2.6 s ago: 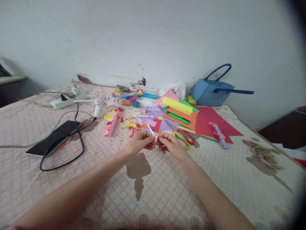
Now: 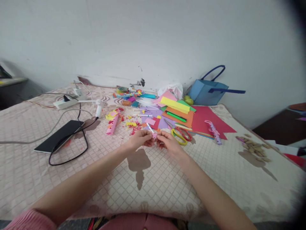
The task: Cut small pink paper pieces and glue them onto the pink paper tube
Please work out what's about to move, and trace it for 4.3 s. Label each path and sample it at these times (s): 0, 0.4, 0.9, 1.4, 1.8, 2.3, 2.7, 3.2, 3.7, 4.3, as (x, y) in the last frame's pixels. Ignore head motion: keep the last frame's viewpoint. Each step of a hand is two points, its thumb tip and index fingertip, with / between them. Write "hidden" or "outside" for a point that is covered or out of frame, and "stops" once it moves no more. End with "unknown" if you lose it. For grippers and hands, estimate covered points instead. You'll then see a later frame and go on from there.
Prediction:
right hand: (156, 136)/(157, 139) (156, 136)/(157, 139) (156, 137)/(156, 140) (156, 136)/(156, 140) (156, 136)/(156, 141) (156, 140)/(156, 140) (156, 140)/(156, 140) (156, 139)/(156, 141) (155, 140)/(156, 140) (176, 133)/(181, 130)

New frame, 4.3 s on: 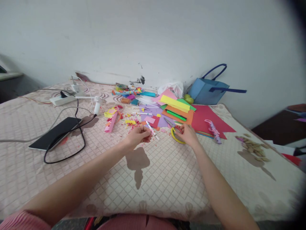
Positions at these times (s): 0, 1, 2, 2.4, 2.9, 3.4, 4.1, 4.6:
scissors with yellow and red handles: (177, 132) (164, 124) (160, 129) stops
left hand: (154, 131)/(150, 134) (152, 133)/(148, 134) (151, 133)/(149, 139) (151, 136)/(149, 139) (151, 136)/(149, 139) stops
right hand: (176, 132)/(181, 129) (157, 131)/(160, 130) (153, 137)/(155, 135) (153, 138)/(155, 136) (153, 140)/(154, 136) stops

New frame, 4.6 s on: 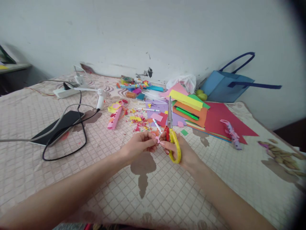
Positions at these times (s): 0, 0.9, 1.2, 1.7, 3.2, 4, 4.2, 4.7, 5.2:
small pink paper piece: (158, 141) (157, 141) (158, 140) (150, 132) (147, 126) stops
scissors with yellow and red handles: (171, 132) (170, 132) (170, 133) (175, 145) (172, 153) stops
left hand: (160, 140)/(156, 142) (159, 140)/(155, 141) (160, 143)/(156, 143) (151, 130)/(148, 131) (149, 126)/(147, 128) stops
right hand: (161, 143)/(162, 138) (159, 141)/(162, 138) (159, 141)/(162, 139) (169, 144)/(167, 152) (167, 159)/(176, 164) (167, 158)/(173, 163) (167, 158)/(173, 163) (169, 159)/(174, 163) (169, 159)/(174, 163)

